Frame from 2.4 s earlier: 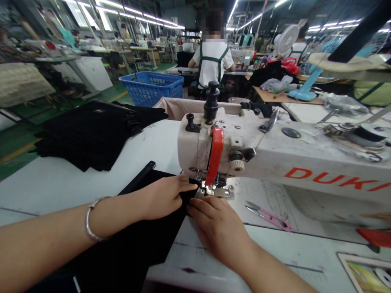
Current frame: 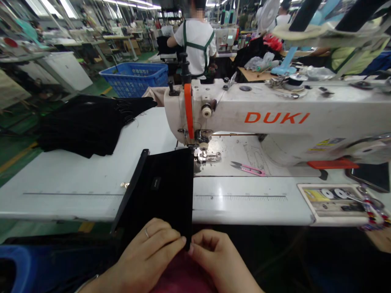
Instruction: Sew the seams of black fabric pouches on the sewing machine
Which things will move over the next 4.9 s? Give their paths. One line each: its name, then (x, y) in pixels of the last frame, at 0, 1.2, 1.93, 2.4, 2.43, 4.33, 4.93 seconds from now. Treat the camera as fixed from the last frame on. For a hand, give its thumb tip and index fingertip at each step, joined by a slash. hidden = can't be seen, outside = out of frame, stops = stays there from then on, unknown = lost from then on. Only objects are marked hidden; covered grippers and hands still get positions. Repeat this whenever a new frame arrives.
black fabric zipper pouch: (162, 195) hidden (166, 152) (167, 142) (167, 141) (155, 186) (153, 188)

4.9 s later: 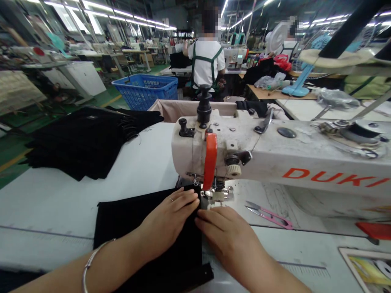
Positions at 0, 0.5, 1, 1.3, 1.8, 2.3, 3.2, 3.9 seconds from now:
black fabric zipper pouch: (147, 236) (151, 219) (152, 220) (156, 201) (158, 176) (162, 166) (160, 177) (162, 169)
left hand: (184, 212)/(202, 204) (188, 238)/(201, 220) (187, 262)/(201, 244) (190, 239)/(201, 225) (195, 208)/(202, 200) (190, 199)/(195, 200) (195, 198)/(199, 201) (194, 189)/(197, 195)
right hand: (207, 226)/(195, 221) (213, 252)/(205, 252) (215, 256)/(197, 246) (210, 236)/(194, 227) (211, 210)/(198, 199) (213, 198)/(217, 205) (208, 205)/(200, 204) (210, 198)/(202, 192)

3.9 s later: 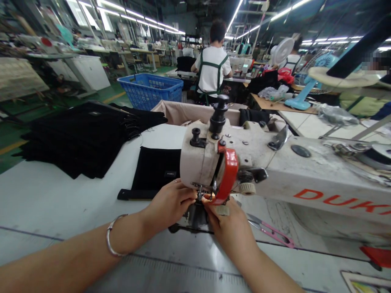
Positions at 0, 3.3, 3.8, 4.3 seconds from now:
black fabric zipper pouch: (84, 123) (41, 123) hidden (78, 271)
left hand: (194, 196)/(196, 203) (108, 142)/(104, 134) (117, 170)/(117, 180) (141, 220)/(145, 211)

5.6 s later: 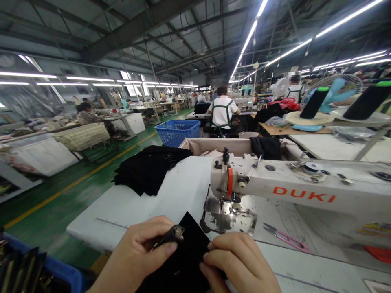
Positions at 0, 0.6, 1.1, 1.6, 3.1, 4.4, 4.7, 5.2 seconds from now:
black fabric zipper pouch: (180, 260) (182, 263) (166, 259) (186, 225) (189, 221) (193, 215) (194, 213) (193, 218)
left hand: (178, 243)/(180, 250) (181, 239)/(180, 243) (197, 227)/(194, 231) (222, 203)/(222, 197) (217, 213)/(224, 212) (203, 237)/(213, 231) (202, 238)/(214, 229) (213, 263)/(223, 265)
right hand: (207, 258)/(206, 262) (211, 258)/(212, 264) (203, 268)/(188, 259) (226, 222)/(220, 224) (225, 226)/(216, 223) (227, 266)/(219, 257) (226, 270)/(218, 268) (226, 271)/(222, 276)

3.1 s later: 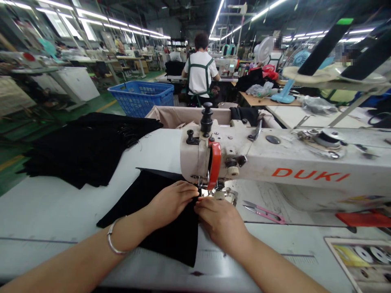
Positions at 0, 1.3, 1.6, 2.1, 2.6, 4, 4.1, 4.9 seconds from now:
black fabric zipper pouch: (156, 213) (160, 210) (160, 208) (160, 212) (160, 206) (162, 196) (162, 196) (160, 192)
pink thread snips: (264, 212) (264, 212) (264, 212) (264, 212) (264, 212) (264, 212) (260, 215) (203, 212)
left hand: (192, 197)/(201, 194) (174, 233)/(187, 223) (172, 238)/(188, 224) (187, 264)/(200, 258) (186, 256)/(203, 254) (190, 234)/(201, 233) (193, 228)/(201, 228) (187, 208)/(190, 211)
right hand: (201, 212)/(192, 209) (204, 264)/(195, 254) (203, 270)/(193, 267) (203, 271)/(198, 273) (204, 261)/(197, 260) (242, 228)/(239, 219) (252, 225)/(250, 211) (200, 215)/(201, 214)

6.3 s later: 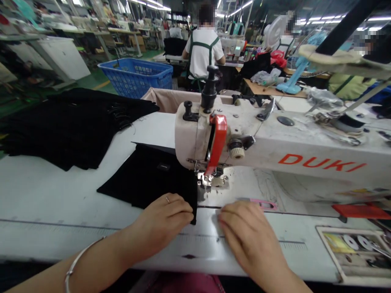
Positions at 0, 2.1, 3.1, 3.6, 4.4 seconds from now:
black fabric zipper pouch: (154, 179) (155, 145) (151, 221) (155, 224) (151, 227)
right hand: (226, 220)/(219, 214) (202, 199)/(193, 191) (205, 204)/(193, 197) (207, 211)/(195, 201) (191, 216)/(198, 199)

